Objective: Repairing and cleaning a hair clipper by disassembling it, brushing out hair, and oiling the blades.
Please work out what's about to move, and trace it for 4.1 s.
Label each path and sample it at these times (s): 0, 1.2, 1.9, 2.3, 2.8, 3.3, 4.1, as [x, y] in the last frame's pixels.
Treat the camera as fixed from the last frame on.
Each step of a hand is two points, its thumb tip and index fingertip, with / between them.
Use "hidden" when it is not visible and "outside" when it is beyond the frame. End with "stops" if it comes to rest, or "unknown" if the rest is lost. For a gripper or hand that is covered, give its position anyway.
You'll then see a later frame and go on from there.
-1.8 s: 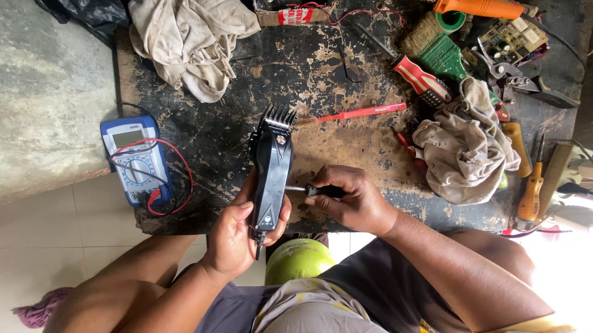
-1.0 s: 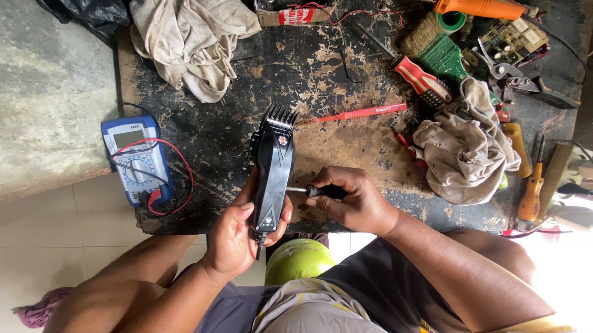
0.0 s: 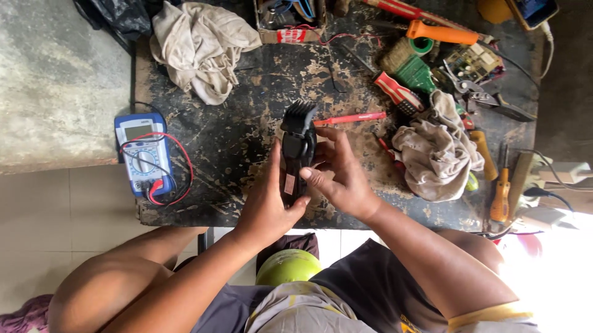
black hair clipper: [295, 162] [287, 175] [285, 172] [284, 172] [283, 170] [285, 171] [266, 163]
black comb guard: [298, 117] [298, 142] [294, 144] [294, 147] [294, 148] [295, 149] [275, 145]
left hand: [307, 198]/[275, 136] [294, 162]/[292, 142] [291, 163]/[288, 143] [287, 164]/[288, 143] [288, 168]/[286, 141] [285, 169]/[289, 144] [278, 161]/[273, 138]
right hand: [304, 172]/[317, 130] [308, 166]/[310, 160] [303, 166]/[304, 183] [304, 168]/[312, 171] [305, 175]/[307, 183] [305, 177]/[310, 183] [326, 147]/[331, 142]

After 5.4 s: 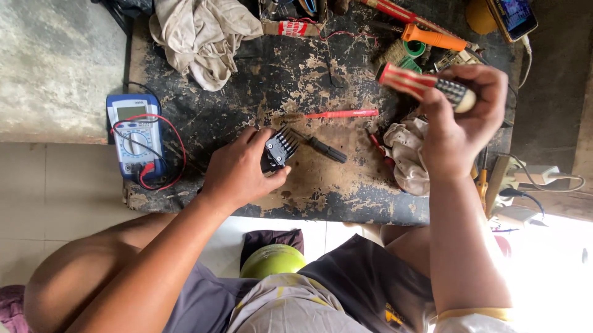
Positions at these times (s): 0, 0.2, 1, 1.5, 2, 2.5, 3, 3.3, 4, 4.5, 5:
black hair clipper: [269, 161] [275, 165] [281, 165] stops
black comb guard: [281, 147] [286, 154] [291, 153] stops
American flag screwdriver: [412, 83] [387, 130] [345, 159] [343, 160] [342, 160] [335, 173] [345, 170] [341, 174] [351, 183] [345, 188] [344, 186]
left hand: [286, 169]/[271, 135] [292, 173]/[275, 147] [300, 173]/[281, 141] [300, 171]/[279, 144] [301, 172]/[279, 147] [301, 173]/[283, 144] [299, 173]/[288, 137] stops
right hand: [432, 88]/[462, 78] [411, 130]/[437, 109] [370, 160]/[393, 139] [371, 159]/[396, 140] [368, 155]/[395, 135] [355, 178]/[359, 166] [368, 181]/[382, 151] [361, 187]/[376, 160] [376, 192]/[389, 168] [369, 203]/[379, 175] [372, 189]/[358, 196]

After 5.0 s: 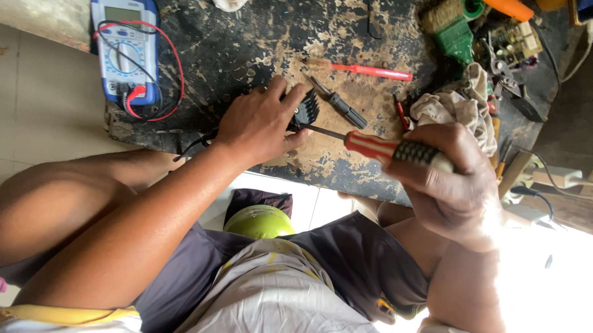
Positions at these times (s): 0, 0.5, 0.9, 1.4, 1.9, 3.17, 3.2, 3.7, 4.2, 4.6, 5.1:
black hair clipper: [295, 120] [293, 120] [294, 120] [291, 114] [290, 136] [321, 121] [321, 120] [314, 120] [308, 124] [303, 129] [304, 127]
black comb guard: [307, 108] [306, 109] [306, 109] [299, 98] [310, 68] [297, 69] [296, 68] [295, 74] [286, 77] [282, 80] [304, 84]
American flag screwdriver: [378, 149] [370, 158] [373, 158] [440, 111] [407, 73] [411, 88] stops
left hand: [309, 131]/[302, 87] [306, 134]/[302, 89] [305, 132]/[304, 87] [309, 125]/[294, 85] [304, 77]/[317, 101] [305, 103]/[317, 79] [304, 103]/[316, 79] [290, 105]/[299, 58] [281, 120]/[292, 105] [270, 102]/[286, 88] [281, 83]/[300, 111]
right hand: [401, 161]/[387, 165] [381, 179]/[397, 151] [383, 177]/[402, 150] [472, 138]/[499, 121] [406, 107]/[431, 101] [297, 155]/[331, 89] [296, 155]/[330, 89] [290, 160]/[326, 91] [284, 159]/[326, 87] [280, 170]/[319, 92] [287, 161]/[327, 92]

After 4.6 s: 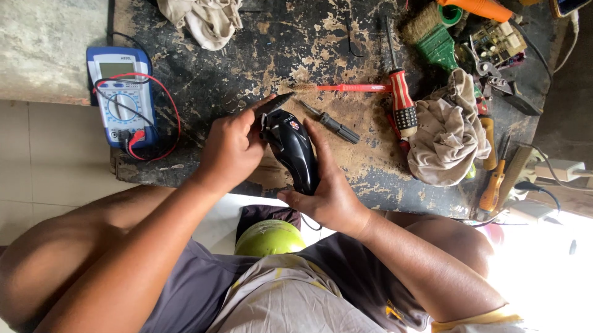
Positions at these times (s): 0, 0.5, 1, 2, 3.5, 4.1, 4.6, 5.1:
black hair clipper: [296, 153] [296, 151] [294, 152] [288, 161] [287, 195] [280, 186] [283, 189] [277, 192]
black comb guard: [273, 104] [296, 106] stops
left hand: [262, 130]/[275, 115] [267, 114]/[291, 135] [267, 114]/[284, 136] [293, 144]/[285, 114] [299, 196]/[297, 148] [292, 194]/[283, 143] [297, 203]/[287, 157] [291, 200]/[284, 155]
right hand: [277, 195]/[306, 116] [284, 184]/[314, 115] [285, 184]/[310, 124] [432, 200]/[454, 175] [359, 168]/[364, 162] [378, 185]/[388, 184] [370, 244]/[374, 236] [349, 233]/[347, 210]

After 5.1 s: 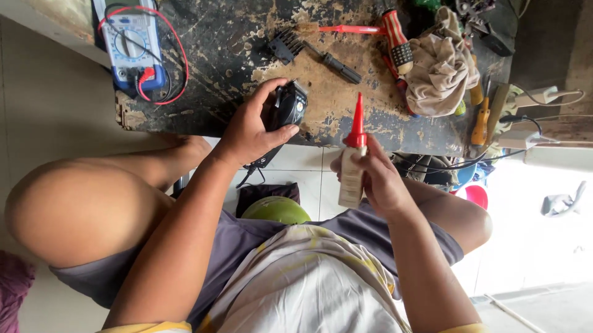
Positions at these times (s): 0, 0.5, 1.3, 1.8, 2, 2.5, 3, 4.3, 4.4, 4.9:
oil bottle with red nozzle: [354, 162] [338, 129] [347, 129] [346, 125] [348, 124] [349, 123] [350, 124] [350, 121] stops
right hand: [354, 156]/[349, 140] [326, 146]/[330, 107] [345, 143]/[336, 124] [343, 137]/[334, 120] [345, 136]/[333, 116] [346, 134]/[333, 114] [347, 135]/[335, 114] [346, 132]/[332, 106] stops

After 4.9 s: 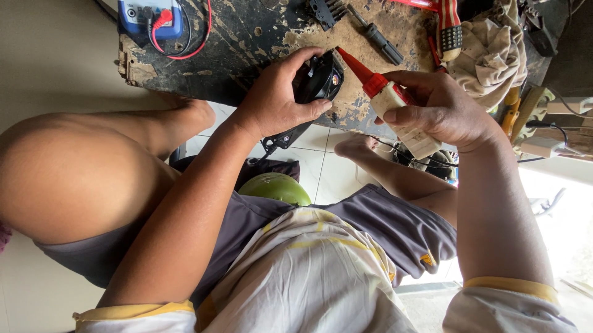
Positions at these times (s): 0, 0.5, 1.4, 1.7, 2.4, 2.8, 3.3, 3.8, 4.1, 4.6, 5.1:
oil bottle with red nozzle: [392, 105] [389, 107] [391, 115] [392, 116] [394, 119] [393, 121] [405, 132] [392, 176] [391, 164] hidden hidden
left hand: [325, 103]/[325, 53] [325, 102]/[326, 51] [325, 100]/[324, 50] [323, 99]/[323, 50] [320, 93]/[317, 44] [318, 91]/[315, 42] [314, 84]/[316, 42] [320, 86]/[315, 39] [318, 86]/[315, 40] [317, 86]/[309, 43] [322, 84]/[309, 38]
right hand: [388, 117]/[373, 86] [384, 121]/[368, 88] [388, 126]/[371, 96] [388, 128]/[371, 99] [391, 131]/[374, 101] [390, 132]/[371, 104] [402, 149]/[393, 113] [376, 188]/[392, 156] [386, 161]/[399, 165] [380, 139]/[387, 133] [352, 100]/[354, 93]

